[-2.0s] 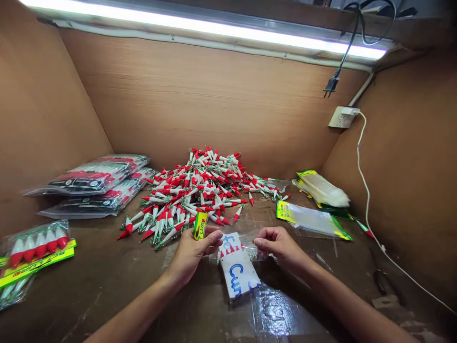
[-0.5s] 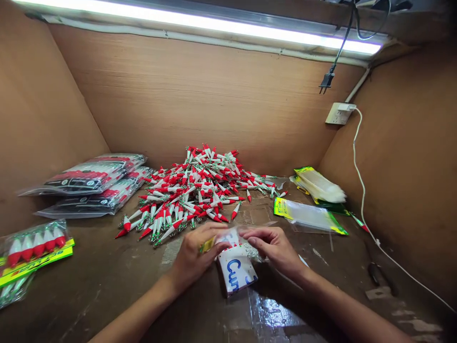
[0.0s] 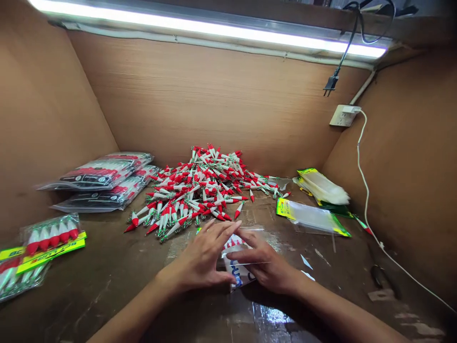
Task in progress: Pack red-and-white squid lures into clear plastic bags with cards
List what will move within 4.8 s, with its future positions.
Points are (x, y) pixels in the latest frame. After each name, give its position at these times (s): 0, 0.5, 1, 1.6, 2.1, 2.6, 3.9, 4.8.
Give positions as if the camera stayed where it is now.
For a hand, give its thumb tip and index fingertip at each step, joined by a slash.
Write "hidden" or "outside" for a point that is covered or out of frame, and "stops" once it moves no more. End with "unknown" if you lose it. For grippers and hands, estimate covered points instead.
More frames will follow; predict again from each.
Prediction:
clear plastic bag with yellow header: (230, 240) (206, 237) (199, 233) (210, 247) (206, 248) (203, 249) (198, 250) (202, 249)
white card sleeve with blue lettering: (238, 261) (236, 261) (235, 258) (267, 259) (261, 257) (259, 257) (251, 258) (252, 261)
bunch of five red-and-white squid lures: (235, 248) (229, 246) (231, 243) (257, 257) (252, 255) (251, 255) (240, 256) (243, 258)
left hand: (235, 281)/(241, 224) (223, 257)/(230, 223) (203, 262)/(218, 222) (218, 280)/(227, 233) (219, 287)/(229, 238) (221, 292)/(231, 239) (236, 271)/(238, 245) (220, 255)/(216, 263)
right hand: (243, 264)/(227, 261) (245, 261)/(231, 243) (238, 287)/(239, 236) (294, 274)/(268, 234) (286, 272)/(262, 231) (287, 271)/(260, 231) (274, 277)/(253, 234) (280, 282)/(256, 236)

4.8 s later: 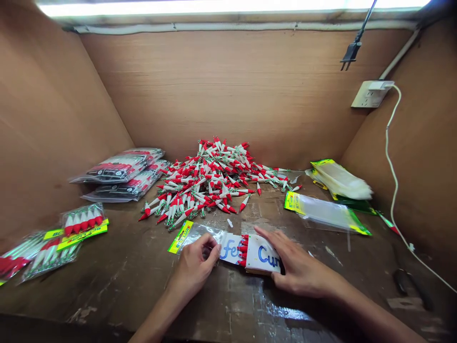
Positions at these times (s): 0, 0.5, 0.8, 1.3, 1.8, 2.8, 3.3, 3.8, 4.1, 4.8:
clear plastic bag with yellow header: (204, 239) (202, 245) (206, 249) (206, 250) (212, 249) (212, 249) (212, 247) (227, 232) (219, 233) (229, 242)
white card sleeve with blue lettering: (252, 253) (252, 255) (253, 254) (268, 265) (265, 256) (243, 256) (248, 248) (227, 207) (216, 210) (221, 218)
bunch of five red-and-white squid lures: (243, 251) (240, 252) (242, 251) (256, 265) (253, 256) (234, 247) (236, 247) (220, 225) (209, 231) (222, 232)
left hand: (221, 245)/(217, 253) (233, 257)/(233, 262) (228, 249)/(227, 256) (229, 252)/(230, 256) (237, 263)/(243, 264) (238, 265)/(246, 266) (244, 279)/(240, 242) (242, 257)/(231, 197) (235, 256)/(229, 198) (239, 253)/(243, 227)
right hand: (280, 277)/(257, 230) (278, 277)/(254, 232) (278, 276)/(255, 231) (304, 280)/(268, 235) (295, 273)/(267, 228) (262, 278)/(249, 234) (261, 265)/(246, 243) (217, 211)/(238, 199) (213, 203)/(233, 200) (216, 207)/(231, 207)

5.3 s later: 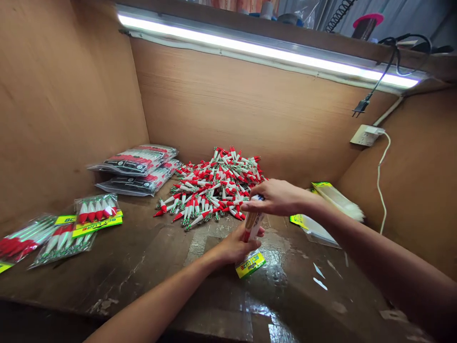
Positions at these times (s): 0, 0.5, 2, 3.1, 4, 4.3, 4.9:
clear plastic bag with yellow header: (250, 245) (250, 246) (250, 241) (257, 251) (264, 239) (265, 241) (268, 244)
white card sleeve with blue lettering: (254, 217) (253, 218) (298, 238) (317, 233) stops
bunch of five red-and-white squid lures: (248, 232) (249, 233) (250, 231) (259, 243) (266, 236) (267, 235) (269, 240)
left hand: (263, 246)/(263, 233) (263, 248)/(262, 232) (258, 246)/(258, 206) (264, 233)/(260, 242) (266, 232)/(268, 225) (266, 236)/(266, 222) (268, 240)/(267, 228)
right hand: (245, 206)/(258, 207) (248, 199)/(253, 201) (317, 231)/(306, 224) (281, 212)/(278, 211) (276, 222)/(273, 223) stops

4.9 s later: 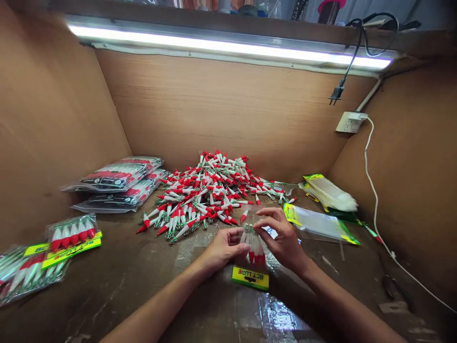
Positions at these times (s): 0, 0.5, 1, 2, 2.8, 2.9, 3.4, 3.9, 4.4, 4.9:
clear plastic bag with yellow header: (251, 252) (241, 245) (242, 244) hidden (242, 257) (243, 258) (242, 243) (241, 245) stops
bunch of five red-and-white squid lures: (253, 247) (242, 241) (243, 239) hidden (242, 253) (243, 253) (242, 238) (241, 240) stops
left hand: (251, 248)/(252, 233) (245, 236)/(243, 231) (245, 234)/(243, 234) unknown
right hand: (260, 228)/(256, 228) (243, 236)/(241, 236) (247, 235)/(246, 237) (255, 224)/(257, 211) (248, 233)/(245, 228) (248, 233)/(246, 231) (245, 239)/(245, 235) (247, 241)/(251, 240) (248, 239)/(249, 237) (245, 241)/(240, 236)

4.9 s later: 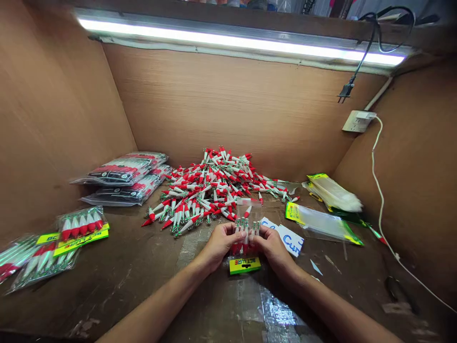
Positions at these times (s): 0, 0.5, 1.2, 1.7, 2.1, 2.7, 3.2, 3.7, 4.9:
clear plastic bag with yellow header: (245, 243) (247, 243) (250, 258) (247, 262) (242, 265) (241, 269) (242, 257) (245, 261) (246, 254)
bunch of five red-and-white squid lures: (245, 238) (247, 239) (250, 254) (247, 258) (243, 260) (242, 264) (242, 253) (245, 257) (246, 250)
left hand: (248, 234)/(247, 232) (248, 233)/(246, 231) (248, 226)/(247, 230) (247, 227)/(249, 232) (246, 227)/(248, 230) (248, 232)/(245, 228) (244, 227)/(240, 226) (248, 231)/(245, 229) (246, 233)/(243, 220)
right hand: (248, 237)/(244, 232) (249, 234)/(245, 229) (255, 224)/(254, 229) (254, 224)/(252, 230) (253, 225)/(250, 233) (250, 231)/(249, 236) (246, 239)/(245, 222) (243, 248)/(243, 223) (245, 244)/(242, 240)

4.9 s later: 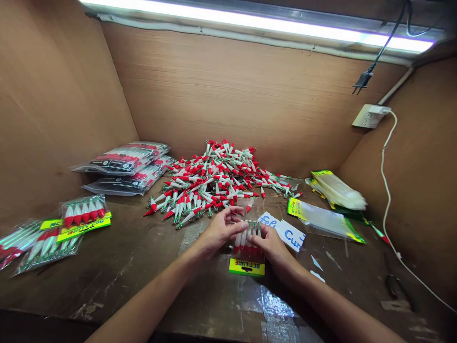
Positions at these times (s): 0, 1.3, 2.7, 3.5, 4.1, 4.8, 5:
clear plastic bag with yellow header: (248, 247) (245, 245) (248, 272) (249, 250) (248, 258) (241, 277) (241, 279)
bunch of five red-and-white squid lures: (248, 243) (246, 241) (249, 265) (249, 246) (249, 254) (242, 271) (242, 272)
left hand: (249, 227)/(245, 214) (248, 220)/(249, 220) (253, 229)/(257, 235) (241, 214)/(247, 213) (250, 221)/(253, 222) (246, 239)/(243, 242) (246, 246)/(247, 238)
right hand: (246, 237)/(244, 233) (246, 235)/(245, 234) (251, 224)/(244, 219) unknown

